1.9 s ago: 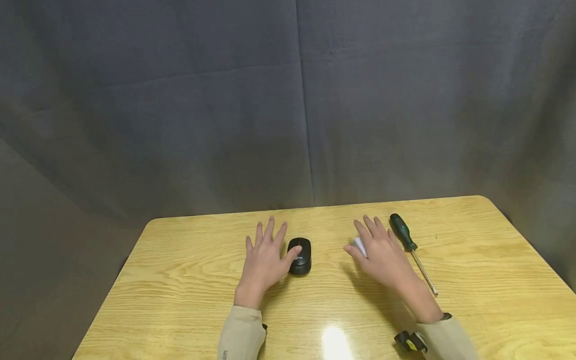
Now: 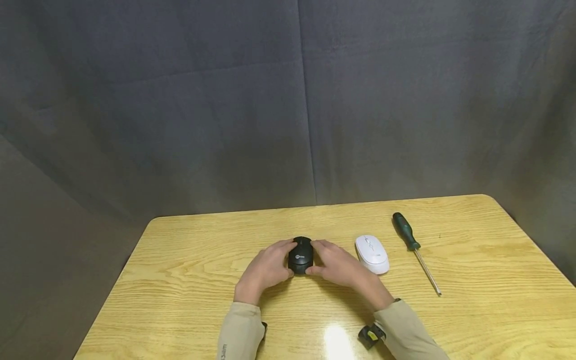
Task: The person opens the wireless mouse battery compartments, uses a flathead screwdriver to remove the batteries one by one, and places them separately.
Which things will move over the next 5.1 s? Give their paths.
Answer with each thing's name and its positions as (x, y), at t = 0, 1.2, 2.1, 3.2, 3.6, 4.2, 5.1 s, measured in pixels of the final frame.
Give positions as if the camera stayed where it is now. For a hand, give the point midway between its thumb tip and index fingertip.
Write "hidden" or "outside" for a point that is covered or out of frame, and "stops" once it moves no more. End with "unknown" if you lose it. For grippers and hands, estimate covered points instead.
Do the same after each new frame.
left hand: (295, 253) (298, 255) (297, 254) (296, 251) (296, 249) (297, 245) (299, 236)
right hand: (309, 252) (305, 254) (305, 253) (306, 250) (304, 250) (306, 243) (309, 238)

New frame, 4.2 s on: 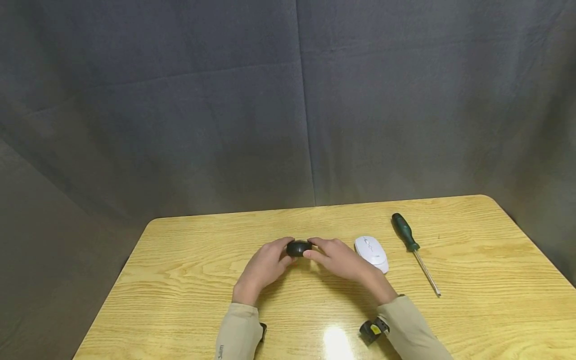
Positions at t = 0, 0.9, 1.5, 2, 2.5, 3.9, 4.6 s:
black wireless mouse: (299, 248) (300, 246) (306, 245) (308, 243) (309, 243) (311, 246) (312, 250)
black battery cover: hidden (303, 231) (308, 228) (310, 227) (311, 227) (312, 225) (319, 220)
left hand: (296, 246) (298, 237) (302, 231) (303, 230) (303, 230) (307, 233) (308, 234)
right hand: (305, 244) (308, 239) (310, 231) (311, 227) (312, 228) (316, 228) (322, 224)

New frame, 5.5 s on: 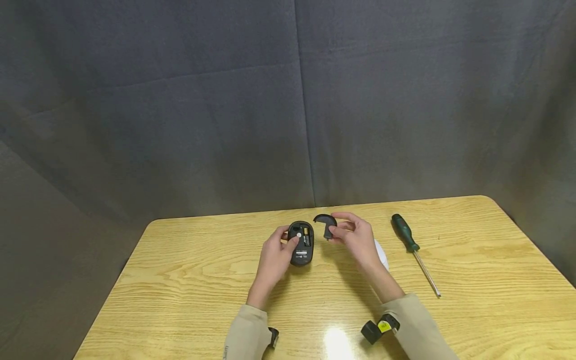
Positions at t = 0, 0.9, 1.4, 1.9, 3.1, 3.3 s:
black battery cover: (328, 222) (319, 247) (324, 253) (324, 258) stops
right hand: (330, 219) (321, 241) (324, 247) (327, 255) (335, 233) (344, 228)

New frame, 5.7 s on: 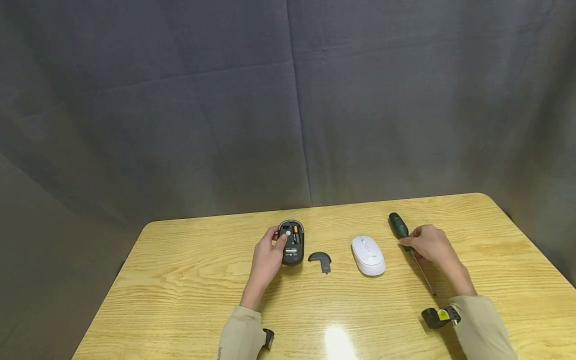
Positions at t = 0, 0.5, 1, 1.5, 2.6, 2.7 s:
green-handled flathead screwdriver: (409, 247) (410, 248) (413, 245) (414, 235) (407, 212) (407, 210)
right hand: (400, 240) (400, 239) (402, 237) (402, 229) (402, 206) (403, 206)

